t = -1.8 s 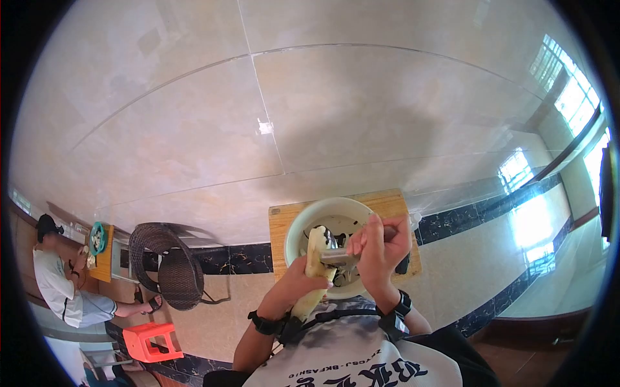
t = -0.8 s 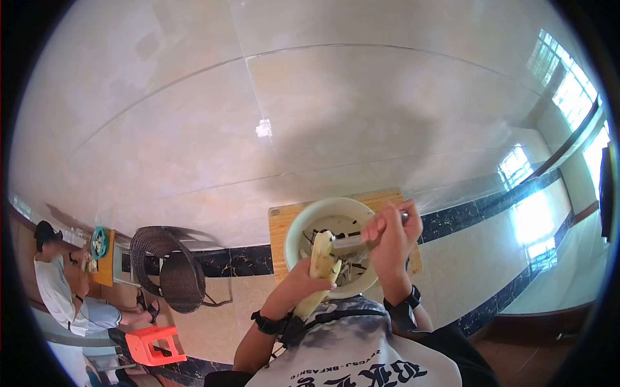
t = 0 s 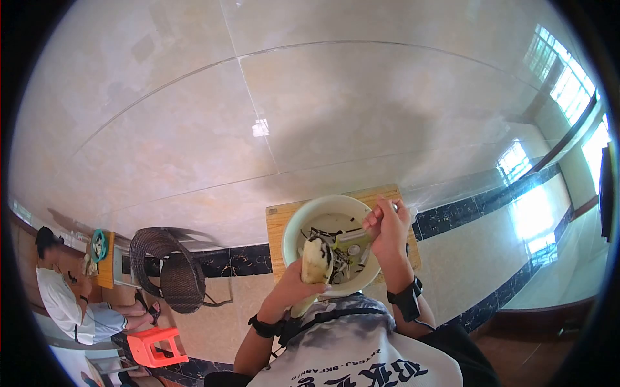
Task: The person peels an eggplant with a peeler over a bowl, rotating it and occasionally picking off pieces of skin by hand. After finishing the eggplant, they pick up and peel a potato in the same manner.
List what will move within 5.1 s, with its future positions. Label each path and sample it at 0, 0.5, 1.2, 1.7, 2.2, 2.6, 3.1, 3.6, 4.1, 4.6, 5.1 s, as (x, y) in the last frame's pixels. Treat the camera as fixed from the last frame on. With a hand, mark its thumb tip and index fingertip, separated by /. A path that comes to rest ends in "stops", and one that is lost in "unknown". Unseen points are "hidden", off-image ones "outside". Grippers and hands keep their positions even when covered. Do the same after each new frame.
partly peeled eggplant: (313, 272) (312, 273) (308, 274) (309, 275) (315, 274) (308, 269) (316, 264) (317, 263) (317, 261) (326, 268) (323, 267)
metal vegetable peeler: (364, 235) (355, 240) (356, 243) (355, 246) (354, 241) (362, 235) (352, 245) (351, 243) (350, 241) (375, 212) (356, 229)
left hand: (328, 288)/(325, 263) (327, 294)/(326, 263) (324, 292)/(323, 261) (326, 293)/(323, 263) (330, 293)/(329, 263) (328, 282)/(325, 255) (337, 273)/(335, 255) (334, 277)/(337, 262) (334, 272)/(334, 261) (339, 283)/(341, 268) (334, 279)/(330, 262)
right hand: (381, 196)/(387, 205) (370, 200)/(370, 210) (376, 204)/(375, 211) (374, 209)/(374, 215) (377, 206)/(375, 213) (387, 201)/(385, 210) (366, 196)/(373, 206) (366, 197)/(373, 207) (363, 194)/(374, 202) (391, 173)/(399, 182) (370, 189)/(377, 194)

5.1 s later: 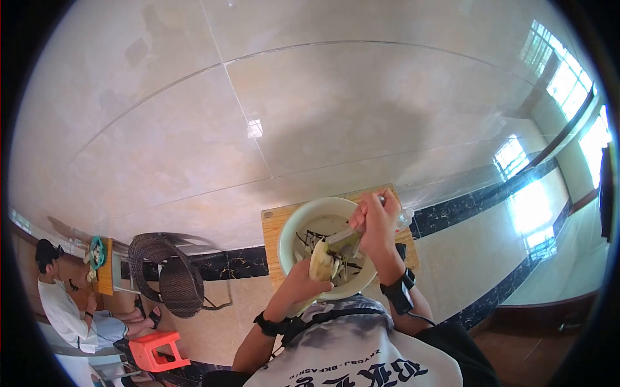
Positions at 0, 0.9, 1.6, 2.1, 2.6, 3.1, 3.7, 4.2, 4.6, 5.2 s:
partly peeled eggplant: (319, 273) (318, 276) (309, 275) (306, 268) (303, 251) (317, 255) (314, 262) (314, 262) (317, 265) (316, 270)
metal vegetable peeler: (351, 235) (365, 235) (353, 229) (337, 267) (353, 235) (345, 239) (367, 213) (347, 235) (366, 218) (355, 234)
left hand: (330, 285)/(326, 267) (330, 295)/(334, 273) (318, 293)/(324, 274) (317, 283)/(320, 255) (324, 264)/(309, 240) (336, 270)/(324, 247) (325, 280)/(316, 256) (324, 280)/(312, 253) (326, 284)/(311, 258) (324, 290)/(313, 256)
right hand: (364, 194)/(372, 200) (377, 193)/(385, 200) (352, 193)/(360, 198) (307, 252)/(302, 236) (358, 186)/(359, 198) (355, 190)/(361, 203) (385, 173)/(388, 183) (355, 189)/(360, 199) (385, 175)/(389, 186) (375, 185)/(376, 197)

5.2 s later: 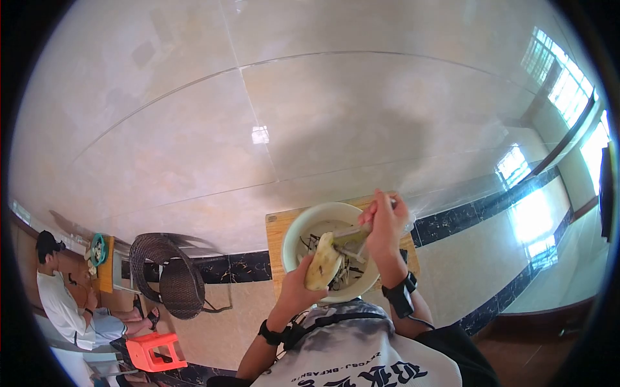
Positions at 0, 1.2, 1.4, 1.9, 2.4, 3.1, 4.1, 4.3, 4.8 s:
metal vegetable peeler: (359, 235) (357, 238) (357, 238) (364, 239) (350, 250) (350, 242) (371, 221) (355, 243) (353, 241)
left hand: (328, 291)/(318, 258) (329, 287)/(327, 259) (328, 286)/(325, 259) (332, 283)/(327, 258) (344, 284)/(330, 255) (330, 287)/(319, 260) (332, 289)/(322, 264) (335, 285)/(321, 262) (326, 294)/(313, 267)
right hand: (379, 189)/(380, 201) (377, 194)/(374, 207) (376, 196)/(373, 207) (384, 198)/(382, 209) (363, 200)/(366, 214) (365, 193)/(368, 206) (395, 179)/(396, 191) (371, 195)/(374, 207) (369, 195)/(372, 206)

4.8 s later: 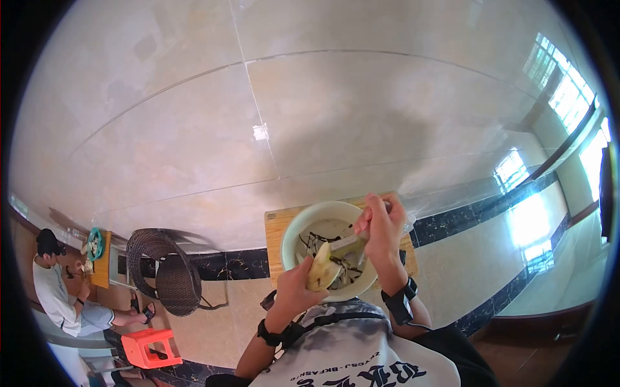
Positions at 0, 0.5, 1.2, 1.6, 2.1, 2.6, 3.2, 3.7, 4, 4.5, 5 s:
partly peeled eggplant: (318, 276) (318, 277) (312, 274) (311, 277) (315, 277) (318, 276) (317, 284) (312, 284) (302, 281) (299, 281) (304, 275)
metal vegetable peeler: (356, 240) (367, 236) (343, 254) (351, 240) (363, 222) (351, 249) (355, 236) (366, 226) (360, 246) (356, 249) (352, 236)
left hand: (326, 293)/(314, 266) (327, 294)/(317, 265) (325, 294)/(320, 254) (320, 297)/(319, 259) (321, 298)/(319, 260) (325, 294)/(320, 261) (323, 305)/(320, 272) (319, 298)/(313, 270) (317, 292)/(312, 262) (310, 295)/(312, 268) (314, 286)/(311, 259)
right hand: (372, 194)/(375, 206) (387, 187)/(394, 201) (363, 200)/(368, 215) (375, 190)/(378, 203) (388, 178)/(391, 190) (367, 198)/(373, 210) (372, 189)/(379, 199) (385, 184)/(390, 194) (372, 198)/(378, 210) (365, 199)/(371, 210) (342, 215)/(351, 213)

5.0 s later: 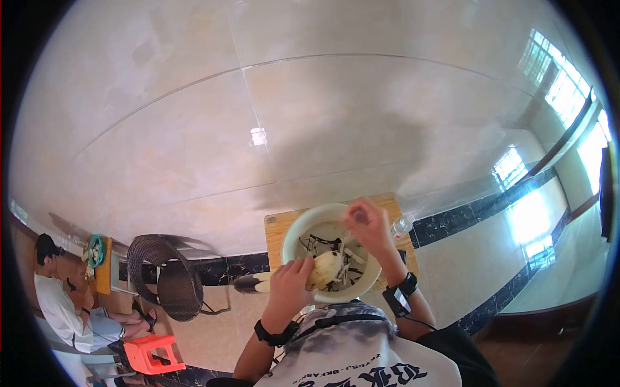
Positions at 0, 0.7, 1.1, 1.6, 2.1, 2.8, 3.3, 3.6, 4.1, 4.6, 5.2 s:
metal vegetable peeler: (351, 237) (344, 267) (350, 247) (343, 244) (356, 234) (367, 225) (364, 233) (367, 232) (353, 243) (346, 247) (345, 246)
left hand: (315, 288)/(311, 261) (323, 282)/(306, 253) (328, 288)/(323, 263) (324, 281)/(314, 256) (322, 283)/(311, 260) (321, 281)/(314, 259) (322, 287)/(317, 265) (321, 286)/(313, 265) (321, 285)/(312, 262) (316, 290)/(306, 268) (311, 289)/(303, 272)
right hand: (340, 217)/(349, 215) (315, 262)/(313, 243) (340, 217)/(344, 222) (357, 190)/(363, 208) (374, 185)/(378, 199) (385, 186)/(386, 196) (373, 193)/(376, 202) (381, 193)/(383, 203) (364, 200)/(367, 210) (356, 202)/(359, 213) (348, 205)/(352, 212)

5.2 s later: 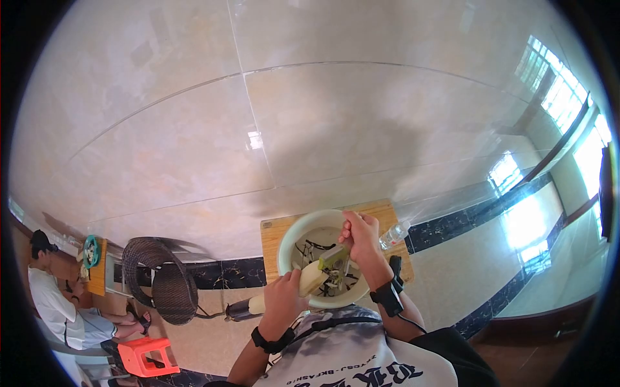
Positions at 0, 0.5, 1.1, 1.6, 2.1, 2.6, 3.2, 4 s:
partly peeled eggplant: (293, 289) (292, 287) (302, 282) (305, 285) (306, 284) (307, 287) (311, 294) (312, 289)
metal vegetable peeler: (341, 252) (339, 249) (350, 244) (353, 244) (359, 243) (354, 249) (365, 237) (357, 249)
left hand: (308, 294)/(299, 277) (310, 289)/(299, 271) (318, 289)/(305, 269) (322, 290)/(310, 270) (322, 291)/(310, 271) (324, 294)/(312, 274) (328, 300)/(319, 277) (328, 297)/(317, 275)
right hand: (345, 211)/(348, 218) (351, 203)/(353, 214) (365, 205)/(366, 203) (369, 220)/(367, 210) (379, 210)/(377, 215) (364, 206)/(369, 212) (377, 195)/(385, 202) (355, 213)/(363, 216)

